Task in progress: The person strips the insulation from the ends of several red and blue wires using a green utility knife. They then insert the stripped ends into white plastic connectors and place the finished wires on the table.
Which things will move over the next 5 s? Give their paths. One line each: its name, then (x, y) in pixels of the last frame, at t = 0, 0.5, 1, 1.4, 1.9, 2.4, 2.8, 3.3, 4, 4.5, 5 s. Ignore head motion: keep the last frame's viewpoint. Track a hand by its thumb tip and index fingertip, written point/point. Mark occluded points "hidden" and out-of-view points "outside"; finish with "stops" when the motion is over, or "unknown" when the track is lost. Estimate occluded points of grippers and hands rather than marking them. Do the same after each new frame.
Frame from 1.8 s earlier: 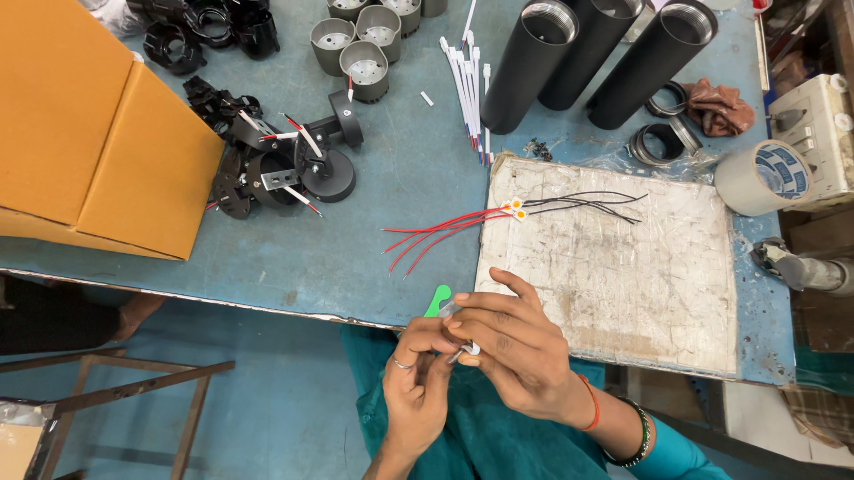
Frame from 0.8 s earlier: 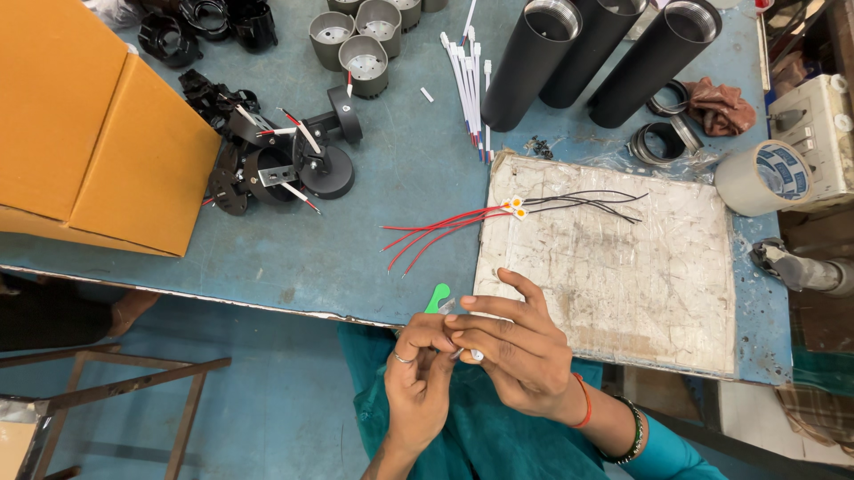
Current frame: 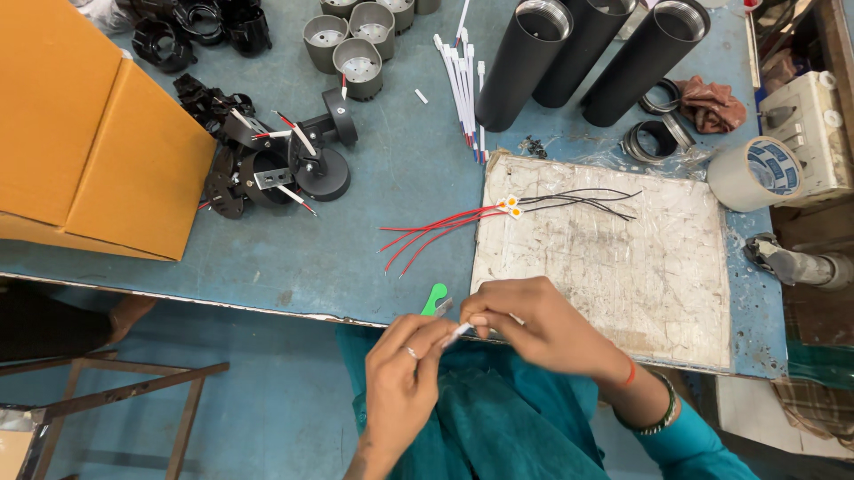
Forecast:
white connector cable with red and blue wires: (460, 331) (454, 328) (461, 347) (467, 362) (474, 371) (473, 369) (471, 364) (448, 336) (425, 350) (428, 328) (449, 362)
left hand: (440, 339)/(447, 326) (444, 342)/(450, 331) (446, 355)/(451, 348) (444, 360)/(431, 364) (450, 359)/(422, 356) (452, 355)/(422, 352) (451, 353)/(429, 341) (440, 341)/(441, 317) (418, 350)/(423, 335) (416, 350)/(418, 325) (427, 368)/(437, 354)
right hand: (480, 319)/(470, 321) (452, 337)/(457, 304) (459, 356)/(445, 330) (461, 370)/(453, 348) (462, 377)/(458, 361) (461, 370)/(459, 357) (460, 365)/(459, 354) (450, 347)/(440, 318) (438, 353)/(423, 340) (445, 335)/(435, 314) (477, 355)/(455, 351)

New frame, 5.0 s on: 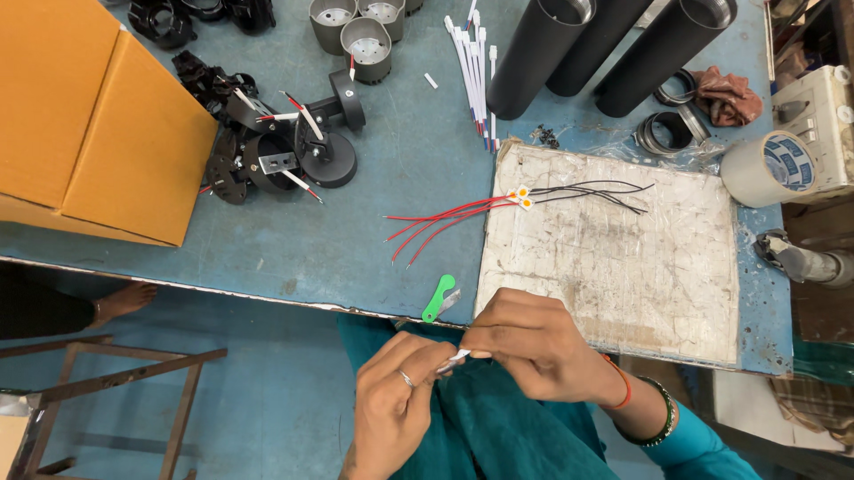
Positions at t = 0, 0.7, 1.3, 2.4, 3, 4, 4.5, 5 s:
white connector cable with red and blue wires: (460, 355) (468, 363) (451, 326) (458, 318) (467, 337) (476, 359) (453, 318) (464, 326)
left hand: (438, 360)/(449, 346) (450, 360)/(463, 362) (437, 338)/(451, 340) (443, 332)/(454, 320) (454, 342)/(457, 335) (461, 343)/(457, 340) (446, 334)/(458, 326) (457, 335)/(460, 321)
right hand: (489, 348)/(468, 343) (484, 355)/(475, 354) (469, 336)/(460, 322) (466, 321)/(468, 291) (464, 359)/(444, 329) (466, 356)/(457, 346) (463, 335)/(459, 311) (482, 317)/(480, 314)

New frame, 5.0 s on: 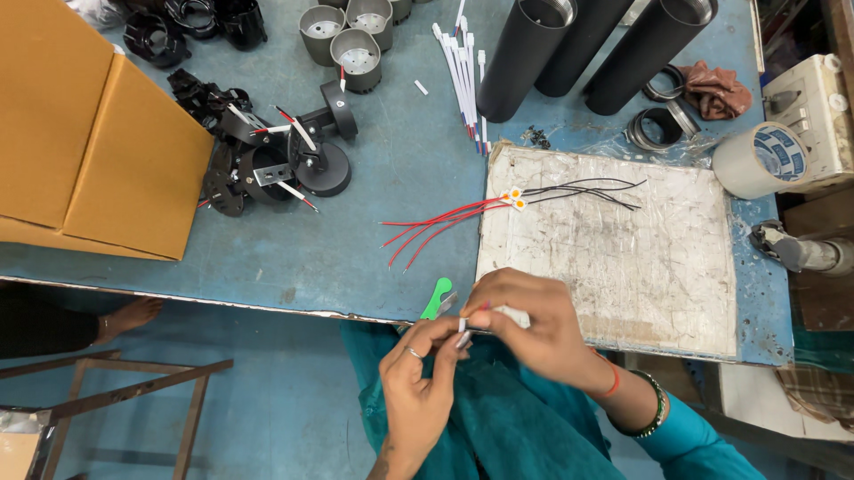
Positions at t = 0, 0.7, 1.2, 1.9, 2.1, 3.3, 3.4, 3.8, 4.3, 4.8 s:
green utility knife: (436, 300) (436, 300) (436, 300) (436, 300) (436, 300) (454, 285) (458, 292) (452, 302) (452, 303) (477, 304)
white connector cable with red and blue wires: (462, 327) (469, 326) (472, 345) (478, 357) (460, 336) (417, 335) (420, 347) (460, 360) (425, 330) (426, 348)
left hand: (455, 337)/(458, 323) (459, 349)/(465, 329) (453, 346)/(451, 341) (457, 348)/(440, 335) (448, 344)/(433, 304) (421, 342)/(409, 341) (422, 339)/(403, 330) (441, 324)/(441, 314) (426, 321)/(425, 319) (417, 327)/(406, 303)
right hand: (478, 317)/(477, 315) (460, 348)/(460, 295) (462, 363)/(454, 335) (461, 358)/(462, 344) (451, 351)/(443, 318) (459, 297)/(448, 279) (462, 293)/(453, 280) (461, 300)/(455, 290) (460, 309)/(435, 286) (464, 310)/(468, 310)

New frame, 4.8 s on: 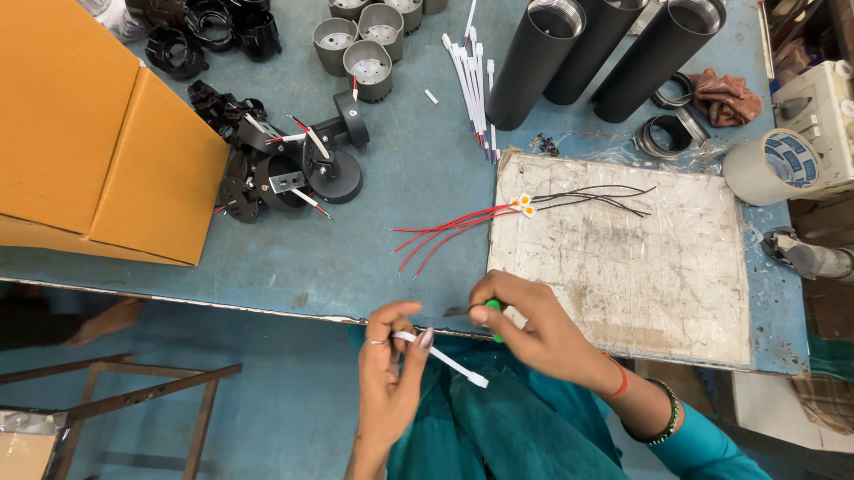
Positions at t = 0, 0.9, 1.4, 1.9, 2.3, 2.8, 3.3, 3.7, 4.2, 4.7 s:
green utility knife: (488, 311) (481, 348) (483, 371) (482, 374) (485, 374) (495, 359) (484, 381) (483, 385) (478, 382) (480, 333)
white connector cable with red and blue wires: (438, 355) (433, 338) (463, 365) (465, 366) (464, 365) (467, 368) (467, 375) stops
left hand: (428, 333)/(418, 310) (438, 338)/(445, 314) (463, 364)/(469, 346) (466, 370)/(470, 349) (462, 371)/(468, 346) (468, 374)/(473, 346) (465, 373)/(466, 356) stops
right hand: (475, 317)/(479, 317) (489, 348)/(486, 344) (486, 357)/(472, 342) (485, 361)/(469, 346) (494, 360)/(472, 347) (497, 343)/(486, 326) (492, 369)/(479, 356) stops

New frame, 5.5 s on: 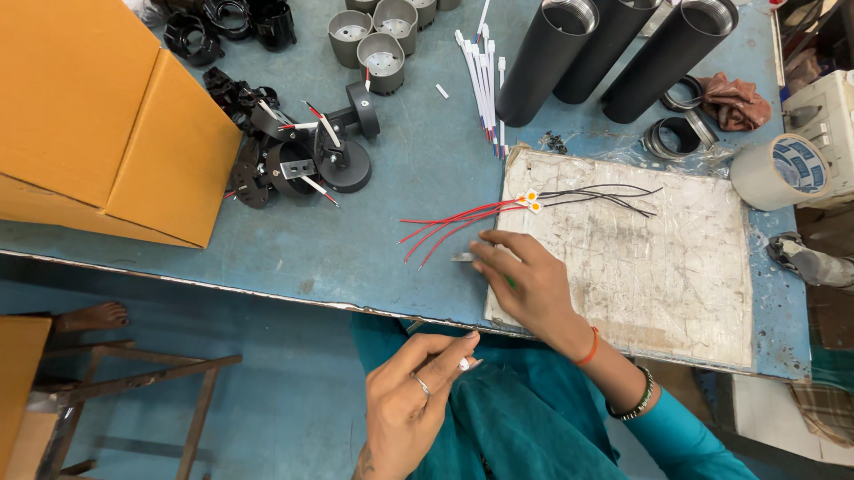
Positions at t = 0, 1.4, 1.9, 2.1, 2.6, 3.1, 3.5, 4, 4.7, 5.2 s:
white connector cable with red and blue wires: (463, 364) (474, 357) (465, 335) (475, 348) (472, 344) (481, 339) (480, 346) (485, 351) (469, 321) (506, 343)
left hand: (463, 361)/(473, 328) (455, 359)/(474, 356) (448, 354)/(459, 329) (452, 361)/(467, 334) (460, 350)/(477, 338) (463, 360)/(482, 329) (465, 345)/(470, 335) (470, 343)/(475, 335) (462, 332)/(459, 319) (475, 344)/(485, 336)
right hand: (477, 267)/(472, 247) (488, 340)/(479, 349) (488, 336)/(482, 324) (492, 339)/(487, 332) (485, 339)/(480, 328) (478, 350)/(475, 312) (481, 344)/(471, 327) (494, 338)/(479, 337) (488, 324)/(477, 303) (533, 347)/(528, 356)

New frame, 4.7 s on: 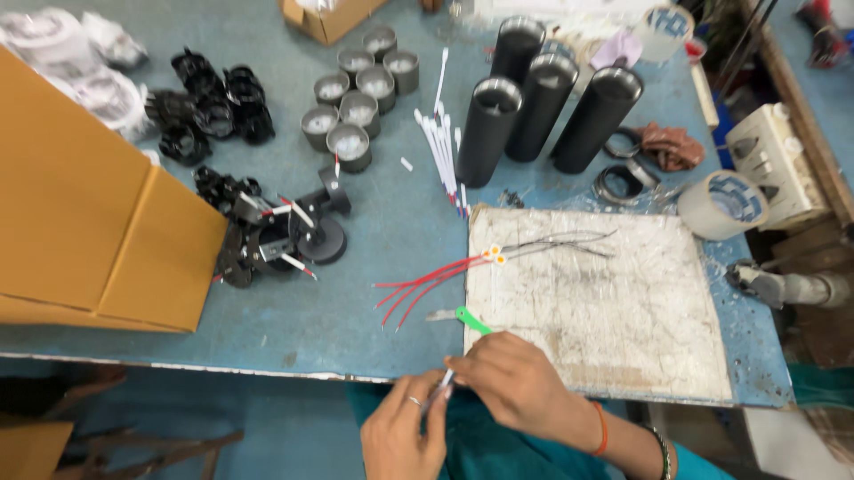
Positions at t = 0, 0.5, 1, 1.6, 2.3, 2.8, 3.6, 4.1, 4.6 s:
white connector cable with red and blue wires: (447, 379) (488, 398) (519, 463) (454, 400) (490, 433) (476, 426) (482, 406) (489, 410) (466, 391)
left hand: (443, 390)/(439, 377) (462, 401)/(470, 392) (502, 451)/(493, 448) (426, 426)/(432, 425) (464, 448)/(492, 432) (468, 443)/(460, 422) (470, 406)/(471, 396) (469, 401)/(442, 400) (464, 402)/(443, 354)
right hand: (464, 381)/(451, 360) (508, 400)/(507, 410) (544, 478)/(546, 462) (532, 422)/(512, 401) (512, 424)/(494, 406) (504, 425)/(498, 417) (479, 420)/(467, 388) (483, 418)/(481, 397) (474, 401)/(452, 369)

